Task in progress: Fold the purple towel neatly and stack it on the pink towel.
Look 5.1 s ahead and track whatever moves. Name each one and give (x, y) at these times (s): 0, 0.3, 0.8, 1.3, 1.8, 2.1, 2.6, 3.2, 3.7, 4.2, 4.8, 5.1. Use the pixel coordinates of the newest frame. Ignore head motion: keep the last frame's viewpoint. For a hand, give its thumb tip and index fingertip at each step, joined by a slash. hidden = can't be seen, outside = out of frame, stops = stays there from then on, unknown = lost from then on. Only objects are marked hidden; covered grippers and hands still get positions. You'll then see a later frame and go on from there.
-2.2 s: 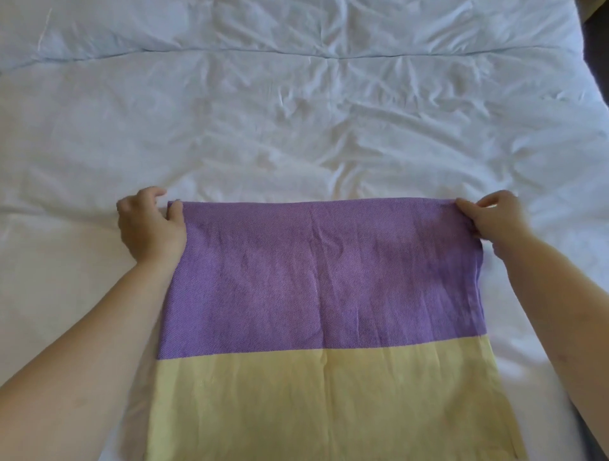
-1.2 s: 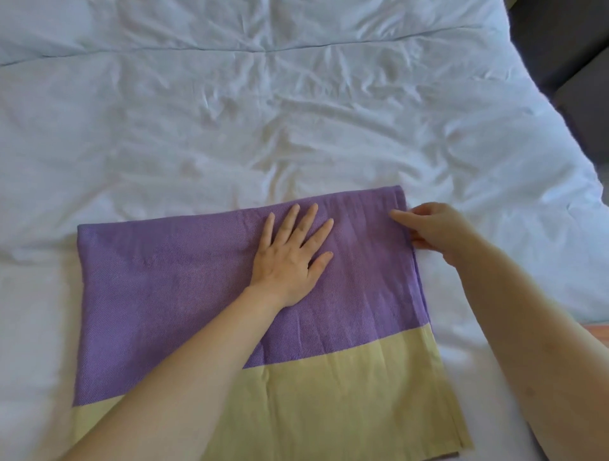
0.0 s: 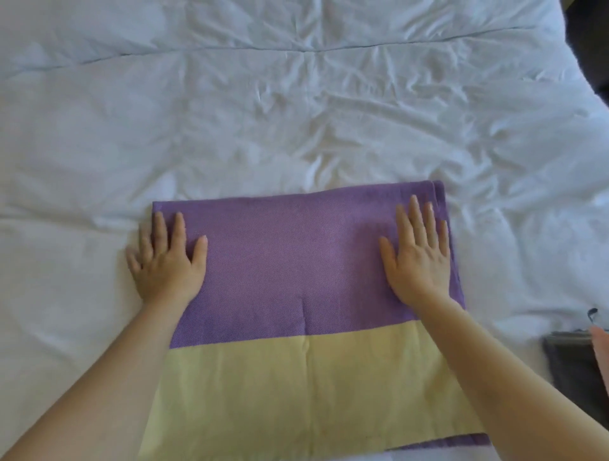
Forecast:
purple towel with yellow band: (309, 318) (312, 319) (301, 357) (376, 305) (388, 313) (385, 309) (386, 316) (387, 309) (387, 309) (399, 330) outside outside
left hand: (203, 239)/(177, 216) (176, 336)/(164, 326) (165, 431)/(159, 425) (489, 457)/(484, 401) (359, 397)/(347, 360) (347, 371)/(338, 333) (344, 227)/(332, 193) (352, 217)/(341, 187) (338, 323)/(312, 285) (349, 431)/(348, 434) unknown
right hand: (384, 236)/(403, 205) (305, 334)/(313, 296) (321, 408)/(318, 381) (530, 398)/(497, 398) (489, 413)/(508, 403) (486, 368)/(498, 351) (434, 203)/(439, 204) (447, 186)/(467, 168) (447, 327)/(465, 295) (478, 444)/(467, 420) unknown

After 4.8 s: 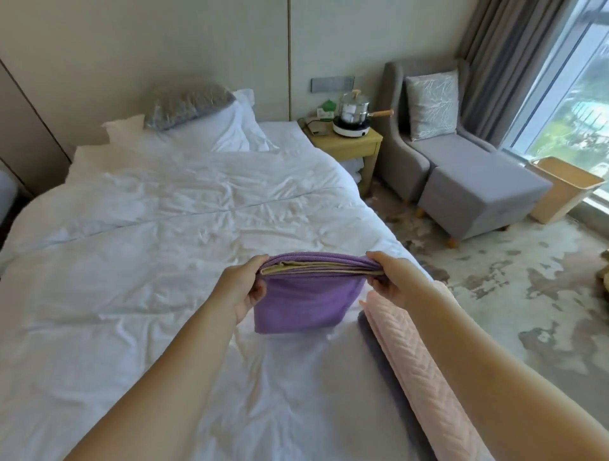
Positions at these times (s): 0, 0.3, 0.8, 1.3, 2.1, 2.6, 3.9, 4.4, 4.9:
purple towel with yellow band: (309, 293) (341, 254) (400, 191) (466, 326) (437, 347) (424, 351) (465, 358) (469, 377) (468, 376)
left hand: (269, 256)/(269, 265) (291, 201)/(295, 211) (354, 190)/(358, 191) (432, 343)/(437, 349) (405, 368)/(407, 377) (372, 312)/(355, 317) (453, 387)/(438, 377) (468, 451)/(439, 446) (394, 325)/(368, 328)
right hand: (365, 253)/(368, 263) (376, 197)/(378, 207) (441, 183)/(436, 189) (524, 329)/(526, 336) (488, 343)/(487, 353) (433, 295)/(431, 276) (519, 374)/(504, 366) (549, 424)/(546, 421) (478, 305)/(476, 315)

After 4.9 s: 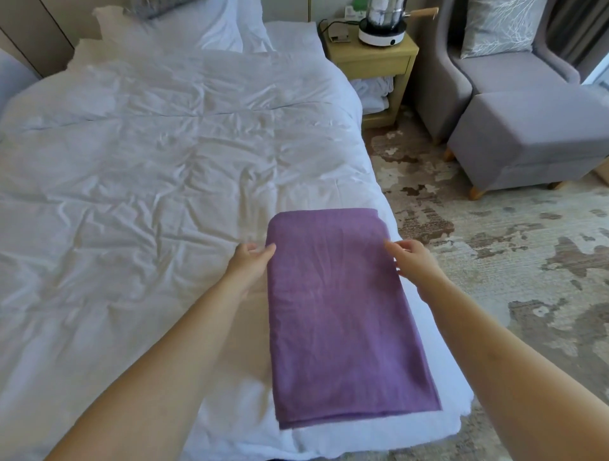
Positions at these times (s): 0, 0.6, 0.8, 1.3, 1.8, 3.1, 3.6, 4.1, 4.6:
purple towel with yellow band: (341, 309) (341, 290) (338, 298) (338, 298) (338, 298) (339, 303) (320, 279) (311, 282) (309, 285)
pink quilted towel: hidden hidden hidden hidden hidden (280, 362) (304, 363) (329, 365) hidden
left hand: (273, 242)/(256, 243) (291, 208)/(286, 215) (294, 209)/(287, 206) (307, 241)/(295, 213) (317, 421)/(333, 378) (328, 223)/(319, 242) (257, 233)/(262, 254) (305, 246)/(313, 221) (266, 233)/(263, 214)
right hand: (383, 238)/(386, 252) (370, 209)/(372, 209) (373, 200)/(384, 190) (390, 288)/(410, 285) (417, 392)/(452, 380) (388, 353)/(378, 359) (404, 278)/(401, 286) (324, 256)/(341, 235) (390, 311)/(398, 326)

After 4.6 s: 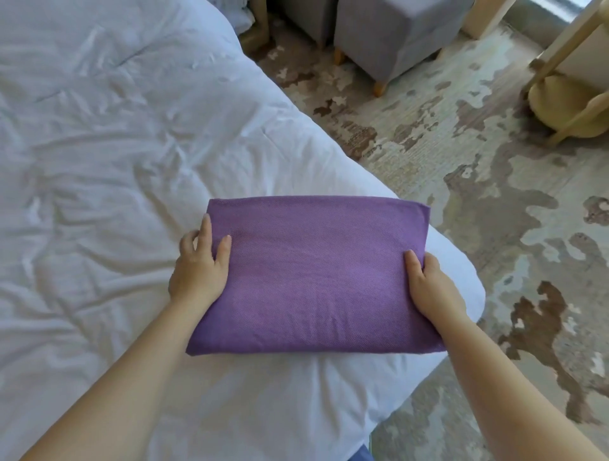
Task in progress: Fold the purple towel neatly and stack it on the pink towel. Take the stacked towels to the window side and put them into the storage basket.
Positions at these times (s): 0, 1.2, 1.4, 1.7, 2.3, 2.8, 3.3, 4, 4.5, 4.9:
purple towel with yellow band: (319, 274) (311, 268) (334, 255) (490, 197) outside outside outside outside outside outside
pink quilted towel: hidden hidden (318, 347) (430, 323) outside outside outside outside outside outside
dark gray towel: hidden hidden (300, 350) (403, 324) outside outside outside outside outside outside
left hand: (225, 238)/(204, 216) (215, 246)/(236, 254) (208, 217)/(231, 231) (294, 124)/(314, 170) outside outside outside outside outside outside
right hand: (410, 252)/(416, 259) (422, 258)/(414, 257) (467, 247)/(448, 256) outside outside outside outside outside outside outside

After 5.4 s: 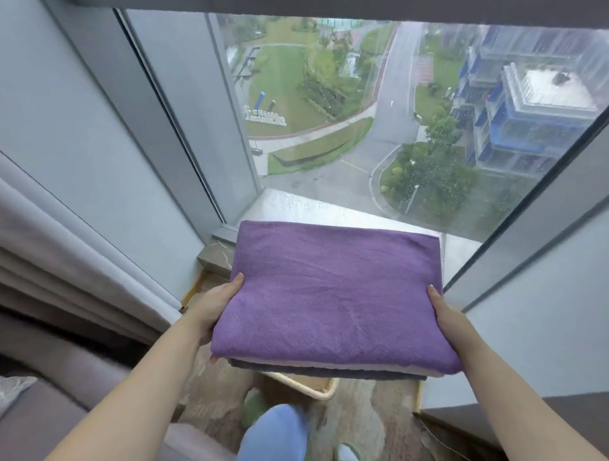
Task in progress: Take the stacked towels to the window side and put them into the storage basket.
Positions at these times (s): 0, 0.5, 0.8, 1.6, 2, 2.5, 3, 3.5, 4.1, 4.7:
purple towel with yellow band: (338, 293) (302, 294) (293, 315) (291, 330) (297, 338) (298, 344) stops
left hand: (245, 275)/(257, 287) (246, 263)/(254, 270) (246, 289)/(249, 296) (262, 320)/(255, 296) (275, 330)/(268, 307) (278, 336)/(270, 319) (275, 337)/(265, 325) (271, 354)/(287, 316) (263, 346)/(278, 309) (258, 348)/(273, 312)
right hand: (430, 284)/(421, 299) (358, 307)/(361, 316) (336, 325)/(339, 336) (312, 344)/(335, 333) (312, 350)/(334, 344) (312, 353)/(330, 348) (314, 356)/(334, 357) (298, 356)/(319, 326) (311, 337)/(332, 324) (308, 369)/(327, 336)

